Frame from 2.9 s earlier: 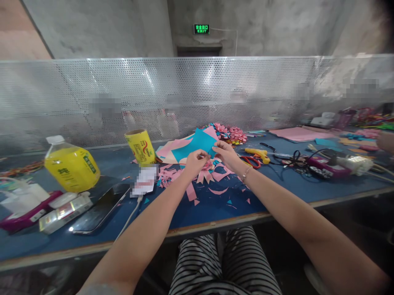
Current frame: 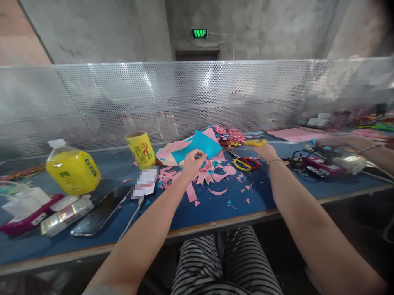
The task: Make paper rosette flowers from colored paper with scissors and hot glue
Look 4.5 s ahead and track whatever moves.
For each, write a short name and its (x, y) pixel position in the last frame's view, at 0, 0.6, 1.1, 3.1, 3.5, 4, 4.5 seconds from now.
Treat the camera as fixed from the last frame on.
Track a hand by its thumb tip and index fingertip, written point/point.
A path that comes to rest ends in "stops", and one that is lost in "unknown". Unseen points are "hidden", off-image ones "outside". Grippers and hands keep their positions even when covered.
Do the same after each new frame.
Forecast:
yellow hot glue gun: (255, 143) (233, 139) (231, 140) (238, 143) (256, 153) stops
small blue paper circle: (208, 152) (209, 153) (209, 152) (207, 151) (211, 144) (216, 145) (216, 154)
left hand: (206, 155)/(203, 158) (207, 155)/(204, 158) (207, 155)/(205, 158) (203, 159)/(204, 147) (208, 165)/(213, 148) (200, 158)/(201, 155) (200, 167)/(196, 165)
right hand: (253, 147)/(253, 146) (231, 145)/(234, 140) (231, 146)/(233, 139) (238, 146)/(239, 146) (214, 149)/(217, 147) (217, 147)/(221, 148) (212, 157)/(218, 155)

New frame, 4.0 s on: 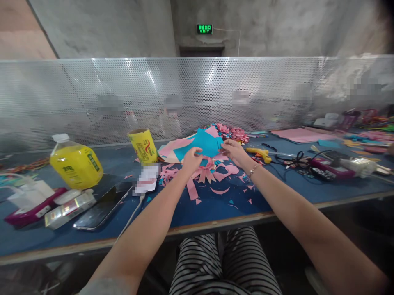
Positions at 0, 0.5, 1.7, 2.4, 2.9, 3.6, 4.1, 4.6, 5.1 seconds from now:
pink paper rosette: (207, 170) (208, 169) (213, 160) (214, 162) (211, 155) stops
small blue paper circle: (219, 143) (218, 153) (224, 136) (224, 138) (223, 143) (219, 146) (217, 148) stops
left hand: (202, 157)/(204, 153) (201, 165)/(198, 163) (208, 156)/(205, 147) (208, 162)/(205, 153) (202, 154)/(206, 152) (206, 153)/(207, 149) (206, 152)/(206, 149) (202, 152)/(203, 152) (201, 153)/(203, 151)
right hand: (220, 145)/(224, 146) (215, 155)/(220, 153) (225, 136)/(229, 141) (225, 140)/(229, 140) (223, 142)/(224, 138) (221, 149)/(220, 144) (221, 151)/(217, 146) (218, 151)/(216, 148) (221, 154)/(214, 150)

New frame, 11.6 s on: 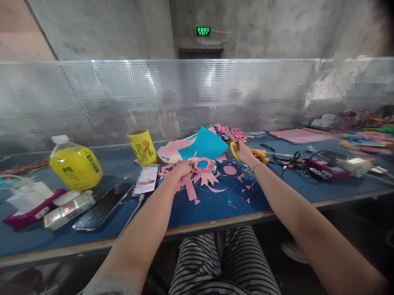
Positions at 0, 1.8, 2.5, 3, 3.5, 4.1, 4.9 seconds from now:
yellow-handled scissors: hidden hidden (260, 142) (251, 141) (240, 142) (227, 150) (225, 151)
large blue paper sheet: (204, 145) hidden (228, 112) (207, 112) (191, 135) (169, 129) (172, 128)
small blue paper circle: (203, 165) (212, 164) stops
left hand: (196, 167)/(195, 168) (199, 163)/(196, 162) (205, 157)/(206, 160) (212, 155)/(207, 148) (201, 144)/(193, 155) (182, 141)/(182, 155) (184, 141)/(187, 154)

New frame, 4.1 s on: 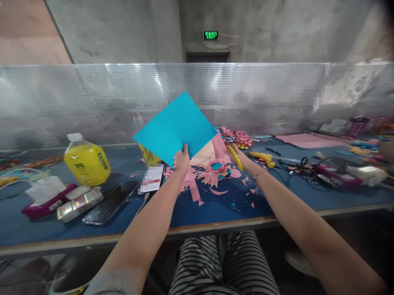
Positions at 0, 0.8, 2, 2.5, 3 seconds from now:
right hand: (222, 153)/(227, 150) (220, 157)/(226, 154) (223, 153)/(225, 154) (222, 154)/(227, 155) (222, 151)/(229, 159)

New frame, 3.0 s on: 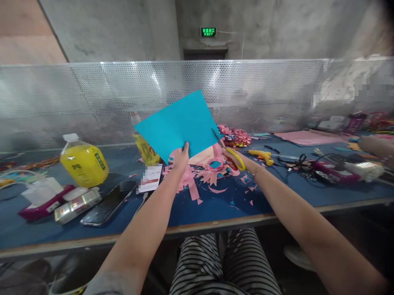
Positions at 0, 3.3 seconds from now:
right hand: (220, 149)/(227, 157) (216, 157)/(228, 163)

